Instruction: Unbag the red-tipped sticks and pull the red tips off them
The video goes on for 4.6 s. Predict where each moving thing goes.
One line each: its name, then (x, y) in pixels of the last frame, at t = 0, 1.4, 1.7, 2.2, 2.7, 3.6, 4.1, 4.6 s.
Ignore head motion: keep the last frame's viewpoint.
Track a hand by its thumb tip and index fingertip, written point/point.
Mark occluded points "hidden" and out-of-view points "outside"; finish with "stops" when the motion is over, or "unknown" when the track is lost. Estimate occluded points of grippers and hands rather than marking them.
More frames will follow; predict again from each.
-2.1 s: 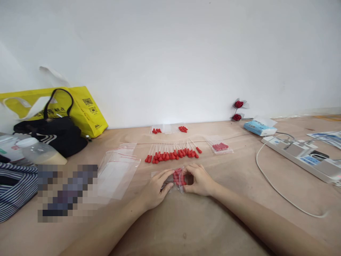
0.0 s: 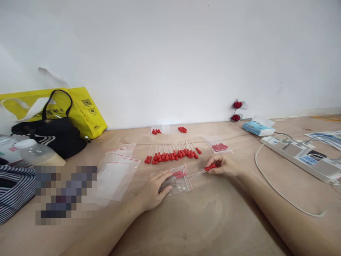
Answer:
bunch of red-tipped sticks: (206, 169) (198, 150) stops
bunch of red-tipped sticks: (176, 174) (176, 175) (176, 174) (175, 174) (176, 174) (179, 177) (186, 177) (195, 175)
right hand: (210, 172)/(209, 169) (200, 149)/(198, 151) (200, 150)/(200, 152) (204, 158)/(203, 153) (201, 162)/(200, 158) (180, 183)/(180, 178) (188, 183)/(189, 179) (195, 179)/(198, 178)

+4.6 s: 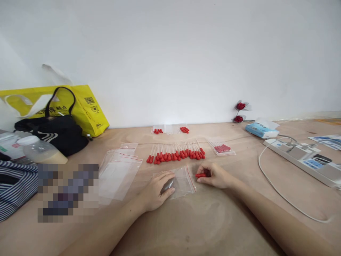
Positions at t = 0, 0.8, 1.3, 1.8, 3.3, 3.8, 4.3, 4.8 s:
clear zip bag: (178, 181) (177, 183) (177, 183) (172, 185) (101, 189) (106, 192) stops
clear zip bag: (221, 147) (221, 147) (221, 147) (221, 147) (220, 146) (194, 180) (175, 189) (174, 188)
bunch of red-tipped sticks: (198, 176) (207, 148) (205, 151) hidden hidden hidden hidden hidden
bunch of red-tipped sticks: hidden hidden hidden hidden hidden (202, 189) (179, 194) (180, 191)
bunch of red-tipped sticks: hidden hidden hidden hidden hidden (201, 180) (177, 181) (176, 183)
left hand: (174, 189)/(177, 177) (174, 190)/(176, 178) (174, 188)/(176, 178) (164, 182)/(161, 172) (133, 181)/(133, 174) (163, 168)/(167, 169) (172, 187)/(175, 180) (179, 198)/(180, 180)
right hand: (198, 180)/(200, 179) (203, 146)/(205, 148) (205, 147)/(206, 151) (191, 178)/(186, 168) (222, 145)/(226, 150) (199, 175)/(198, 172) (192, 170)/(195, 176) (190, 188)/(190, 188)

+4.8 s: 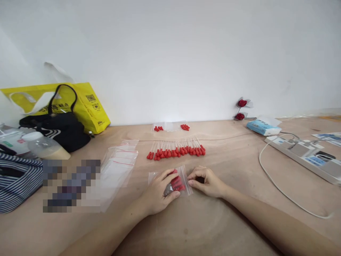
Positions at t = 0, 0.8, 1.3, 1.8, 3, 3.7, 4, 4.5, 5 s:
clear zip bag: (172, 183) (172, 189) (173, 190) (173, 191) (172, 192) (172, 184) stops
left hand: (178, 193)/(179, 176) (182, 179)/(187, 180) (182, 177)/(184, 182) (181, 175)/(183, 180) (183, 181)/(180, 186) (172, 192)/(176, 173) (172, 191)/(175, 174) (173, 188)/(173, 176) (173, 190)/(172, 177)
right hand: (188, 183)/(188, 184) (185, 183)/(190, 188) (187, 180)/(192, 187) (188, 180)/(186, 181) (187, 180)/(190, 186) (187, 181)/(180, 181) (184, 182)/(177, 175) (182, 192)/(183, 179) (185, 187)/(187, 180)

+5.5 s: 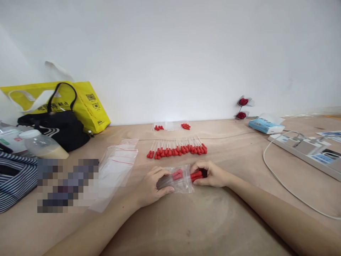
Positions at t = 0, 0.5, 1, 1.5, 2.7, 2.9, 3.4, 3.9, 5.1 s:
bunch of red-tipped sticks: (192, 176) (209, 143) (195, 143) (205, 140) hidden hidden hidden hidden hidden
bunch of red-tipped sticks: (175, 176) (175, 176) (175, 175) (175, 175) (177, 175) (178, 176) (183, 182) (203, 160) (154, 146)
left hand: (174, 189)/(173, 177) (172, 189)/(172, 177) (172, 188)/(172, 177) (172, 189)/(173, 177) (174, 189)/(174, 176) (175, 191)/(176, 177) (174, 191)/(176, 177) (169, 187)/(172, 175) (159, 144)/(155, 141)
right hand: (195, 183)/(193, 176) (212, 144)/(213, 142) (193, 144)/(191, 144) (204, 140)/(203, 141) (185, 181)/(185, 176) (180, 185)/(181, 174) (185, 191)/(188, 184) (210, 161)/(209, 157) (191, 178)/(193, 182)

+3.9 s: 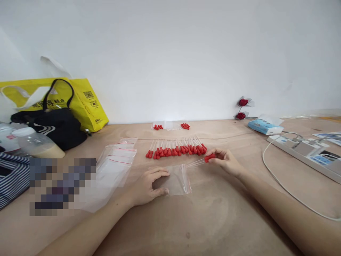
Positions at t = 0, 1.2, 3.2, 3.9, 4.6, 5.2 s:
clear zip bag: (173, 181) (166, 181) hidden (107, 180) stops
bunch of red-tipped sticks: (202, 161) (153, 146) hidden hidden hidden hidden
thin clear stick: hidden hidden hidden hidden (153, 148) (177, 160)
red rubber tip: hidden hidden hidden hidden (149, 155) (180, 175)
left hand: (168, 188)/(170, 176) (158, 144)/(154, 141) unknown
right hand: (209, 161)/(208, 157) (191, 179)/(192, 183) (187, 187)/(184, 183) (189, 184)/(182, 171) (192, 153)/(190, 152) (187, 178)/(177, 180)

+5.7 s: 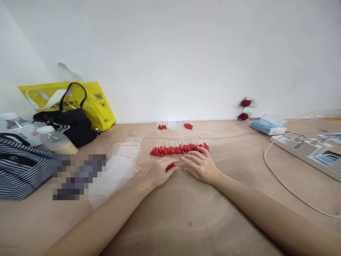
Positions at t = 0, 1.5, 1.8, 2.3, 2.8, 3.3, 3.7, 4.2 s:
thin clear stick: (181, 164) (181, 167) (188, 162) (189, 157) (187, 161) (189, 163) (189, 163) hidden
red rubber tip: (170, 167) (176, 167) (166, 162) (157, 163) (160, 162) (162, 163) hidden hidden
red-tipped clear stick: hidden hidden hidden hidden hidden hidden (200, 147) (178, 154)
left hand: (178, 168)/(179, 164) (174, 166)/(177, 167) (166, 163)/(170, 163) (158, 165)/(159, 162) (161, 166)/(157, 164) (159, 167)/(159, 164) (167, 161)/(168, 161) (176, 161)/(177, 158)
right hand: (186, 168)/(181, 160) (185, 166)/(181, 167) (191, 163)/(187, 162) (197, 162)/(191, 161) (185, 165)/(186, 165) (196, 150)/(200, 149) (195, 151)/(196, 150) (187, 167)/(185, 161)

